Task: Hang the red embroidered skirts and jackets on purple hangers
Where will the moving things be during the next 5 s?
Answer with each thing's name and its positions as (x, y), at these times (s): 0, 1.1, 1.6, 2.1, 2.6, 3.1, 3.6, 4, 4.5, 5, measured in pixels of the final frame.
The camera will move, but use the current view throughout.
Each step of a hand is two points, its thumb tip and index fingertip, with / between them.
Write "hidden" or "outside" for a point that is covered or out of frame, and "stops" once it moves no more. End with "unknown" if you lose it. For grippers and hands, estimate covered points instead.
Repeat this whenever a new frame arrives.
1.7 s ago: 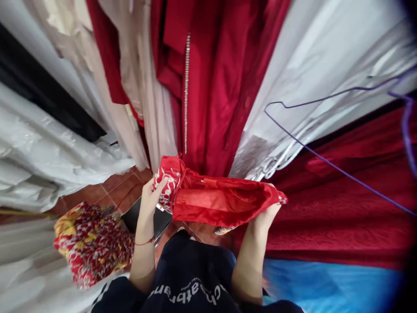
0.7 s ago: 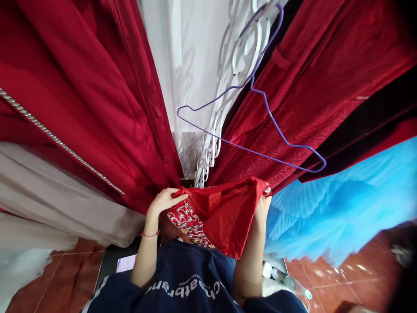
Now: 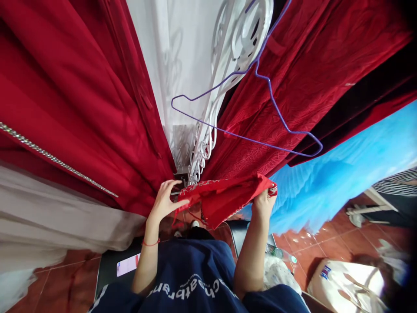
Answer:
red embroidered skirt with drawstring: (222, 198) (217, 187) (222, 192) (233, 176) (227, 167) (256, 162) (266, 170) (273, 167) (261, 166) (234, 165)
left hand: (187, 202)/(182, 187) (218, 160)/(219, 159) (194, 160)/(188, 161) (180, 123)/(173, 132) (181, 92)/(173, 97) (223, 105)/(208, 91) (214, 114)/(204, 110) (217, 119)/(203, 116) (215, 99)/(205, 93) (208, 99)/(202, 104)
right hand: (263, 180)/(262, 190) (253, 166)/(255, 170) (250, 170)/(252, 173) (282, 156)/(275, 160) (284, 147)/(278, 153) (313, 130)/(308, 140) (349, 104)/(347, 115) (357, 83)/(349, 90) (288, 104)/(281, 99) (241, 145)/(246, 127)

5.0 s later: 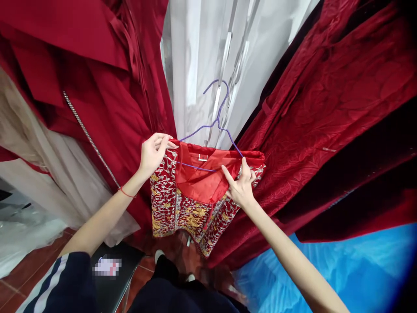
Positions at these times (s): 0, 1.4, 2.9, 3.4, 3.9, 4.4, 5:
red embroidered skirt with drawstring: (199, 196) (203, 178) (209, 173) (195, 151) (203, 158) (208, 171) (206, 175)
left hand: (169, 136)/(171, 138) (157, 179)/(161, 180) (184, 184)/(187, 187) (173, 153)/(172, 139) (185, 145)/(184, 141) (166, 159)/(178, 174) (176, 184)/(176, 176)
right hand: (222, 183)/(221, 165) (189, 189)/(187, 187) (181, 147)/(182, 151) (184, 140)/(186, 140) (188, 172)/(183, 173) (187, 174)/(185, 175) (184, 185)/(180, 182)

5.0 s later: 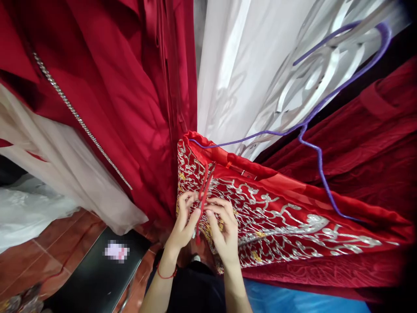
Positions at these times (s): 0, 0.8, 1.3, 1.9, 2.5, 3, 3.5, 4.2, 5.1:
red embroidered skirt with drawstring: (251, 213) (238, 208) (241, 205) (239, 205) (239, 203) (241, 208) (245, 208) (235, 209) (245, 210)
left hand: (197, 208)/(196, 194) (205, 176)/(204, 178) (201, 189)/(199, 187) (197, 189)/(200, 181) (199, 191)/(204, 181) (199, 192)/(208, 192) (205, 198)/(212, 196) (196, 195)/(197, 197) (210, 175)/(209, 173)
right hand: (209, 213)/(204, 210) (220, 221)/(216, 222) (203, 191)/(206, 178) (202, 186)/(199, 177) (223, 197)/(224, 190) (202, 198)/(199, 196) (211, 197)/(208, 187) (267, 216)/(273, 216) (211, 179)/(211, 174)

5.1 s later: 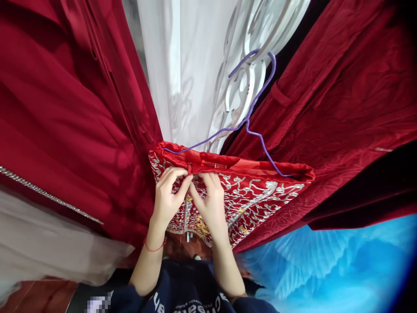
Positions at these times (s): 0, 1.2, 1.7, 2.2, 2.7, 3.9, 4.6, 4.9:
red embroidered skirt with drawstring: (228, 198) (213, 205) (210, 204) (213, 205) (212, 205) (213, 204) (225, 181) (225, 181)
left hand: (190, 178)/(189, 176) (189, 199)/(186, 193) (171, 176)/(172, 178) (160, 169)/(157, 169) (170, 174)/(171, 175) (174, 174)/(175, 169) (157, 286)/(162, 283) outside
right hand: (192, 182)/(191, 177) (189, 192)/(178, 187) (200, 186)/(195, 181) (219, 182)/(216, 178) (194, 184)/(194, 172) (193, 180)/(185, 169) (154, 280)/(144, 268) outside

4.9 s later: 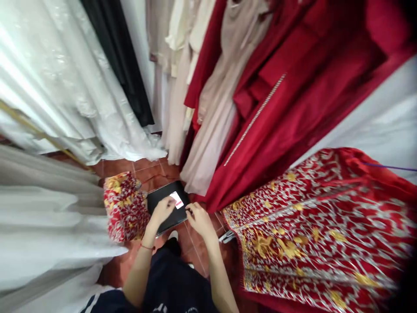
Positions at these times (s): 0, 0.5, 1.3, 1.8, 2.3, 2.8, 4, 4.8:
red embroidered skirt with drawstring: (319, 230) (319, 230) (319, 230) (319, 230) (319, 230) (319, 230) (361, 228) outside
red and gold embroidered jacket: (125, 207) (127, 207) (191, 186) (239, 229) (267, 216) (243, 191) (254, 169) (310, 151)
left hand: (176, 201)/(177, 202) (114, 198)/(114, 204) (158, 205)/(129, 169) (236, 186)/(237, 186) (299, 182)/(296, 179) (283, 154)/(282, 153) (314, 128)/(303, 126) outside
right hand: (189, 211)/(185, 210) (114, 217)/(121, 203) (197, 157)/(194, 176) (273, 202)/(269, 214) (366, 277)/(398, 304) (309, 219)/(307, 222) (337, 155)/(339, 169) outside

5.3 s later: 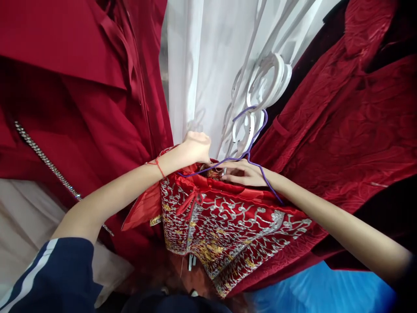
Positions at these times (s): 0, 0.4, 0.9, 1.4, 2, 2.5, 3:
red and gold embroidered jacket: (156, 198) (183, 169) (186, 158) (166, 162) (171, 172) (166, 172) (192, 193)
right hand: (224, 177)/(211, 165) (223, 176)/(213, 167) (235, 172)/(243, 174) (238, 174)/(246, 176) (243, 164)/(239, 167) (242, 162)/(241, 163) (252, 155)/(253, 154)

